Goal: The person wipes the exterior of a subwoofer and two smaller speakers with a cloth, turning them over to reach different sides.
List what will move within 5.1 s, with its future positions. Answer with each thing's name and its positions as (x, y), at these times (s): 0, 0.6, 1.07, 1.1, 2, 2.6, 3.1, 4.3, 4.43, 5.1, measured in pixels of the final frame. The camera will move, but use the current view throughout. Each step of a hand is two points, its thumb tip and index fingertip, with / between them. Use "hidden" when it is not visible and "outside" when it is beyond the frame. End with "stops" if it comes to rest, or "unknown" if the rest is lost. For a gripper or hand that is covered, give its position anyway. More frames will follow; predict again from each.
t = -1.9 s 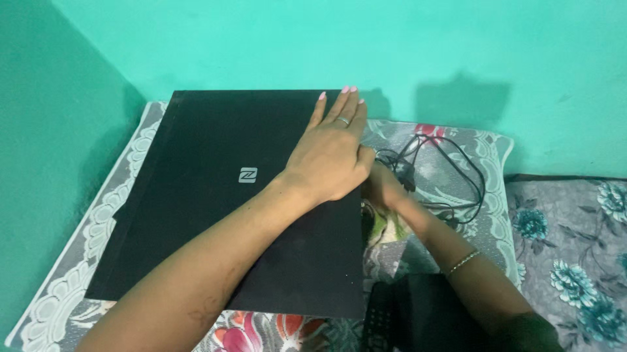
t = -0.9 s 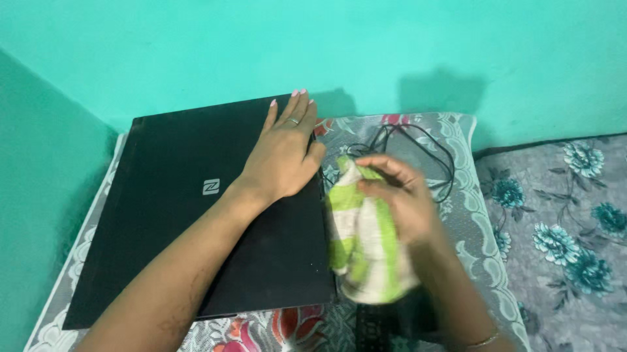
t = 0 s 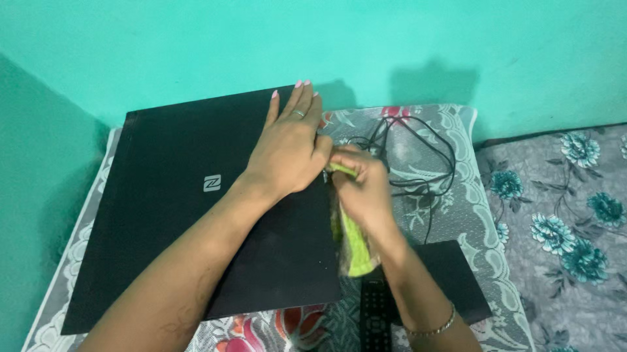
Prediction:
green and white striped cloth: (353, 230) (352, 263) (355, 287) (355, 289) (348, 299) (355, 242) (347, 234) (348, 256) (350, 266) (354, 296)
right hand: (339, 177)/(321, 158) (348, 232)/(332, 204) (354, 257)/(340, 236) (354, 257)/(341, 236) (347, 262)/(338, 245) (356, 204)/(347, 178) (338, 187)/(327, 164) (348, 214)/(345, 204) (344, 215)/(343, 201) (347, 249)/(343, 235)

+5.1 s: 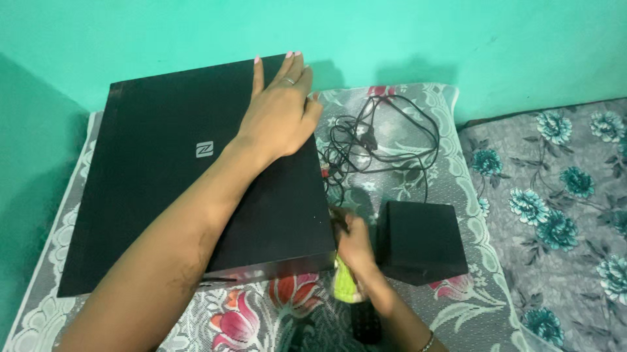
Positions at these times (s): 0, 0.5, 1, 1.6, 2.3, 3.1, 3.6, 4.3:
large black subwoofer: (204, 174) (204, 174) (204, 174) (264, 189) (248, 192) (262, 165) (282, 163) (279, 158)
green and white striped cloth: (345, 268) (365, 290) (371, 282) (343, 296) (334, 282) hidden hidden hidden
left hand: (314, 98)/(305, 71) (264, 79)/(256, 38) (130, 209)/(113, 157) (142, 134)/(175, 122) (122, 132)/(170, 122) (118, 201)/(120, 186) (148, 228)/(131, 216) (151, 235)/(132, 223)
right hand: (337, 225)/(333, 212) (383, 253)/(371, 241) (403, 278)/(424, 260) (358, 288)/(410, 258) (372, 257)/(385, 247) (413, 69)/(385, 82) (407, 53)/(382, 66) (383, 56)/(364, 69)

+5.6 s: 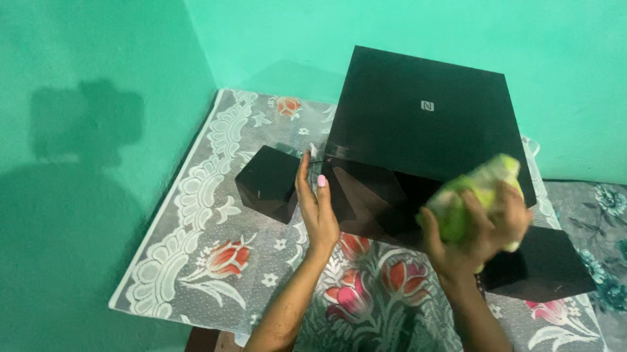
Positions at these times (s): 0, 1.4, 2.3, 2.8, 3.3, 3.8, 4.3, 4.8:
large black subwoofer: (423, 152) (427, 131) stops
green and white striped cloth: (470, 198) (517, 226) (461, 272) (442, 259) stops
tangled black cables: (528, 162) (528, 162) (528, 162) (512, 157) (489, 152) (485, 150) (493, 143) (493, 177)
left hand: (321, 179)/(304, 155) (349, 184)/(304, 159) (502, 212)/(494, 171) (496, 202)/(501, 178) (505, 194)/(503, 179) (515, 189)/(516, 180) (517, 186)/(521, 175) (523, 187)/(520, 165)
right hand: (429, 205)/(469, 194) (534, 216)/(573, 206) (400, 289)/(392, 261) (464, 176)/(460, 170) (425, 156)/(425, 146) (420, 143)/(416, 137) (441, 114)/(442, 105) (458, 140)/(453, 128)

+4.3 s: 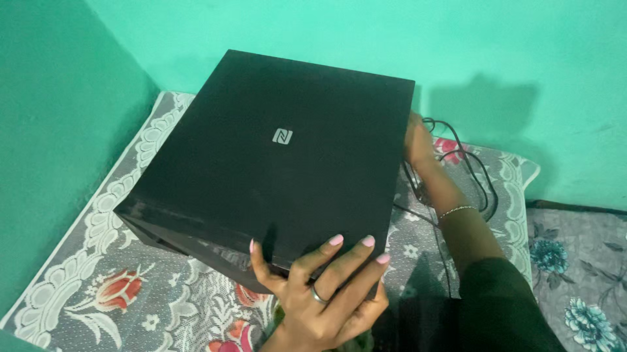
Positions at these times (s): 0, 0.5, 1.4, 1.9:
green and white striped cloth: (318, 337) (318, 337) (302, 347) (282, 349)
tangled black cables: (451, 171) (441, 218) hidden hidden
left hand: (377, 277)/(383, 263) (387, 279)/(383, 247) (198, 284)/(115, 252) (158, 241)/(90, 222)
right hand: (396, 129)/(400, 116) (412, 162)/(407, 147) (293, 347)/(285, 300) (279, 335)/(283, 301)

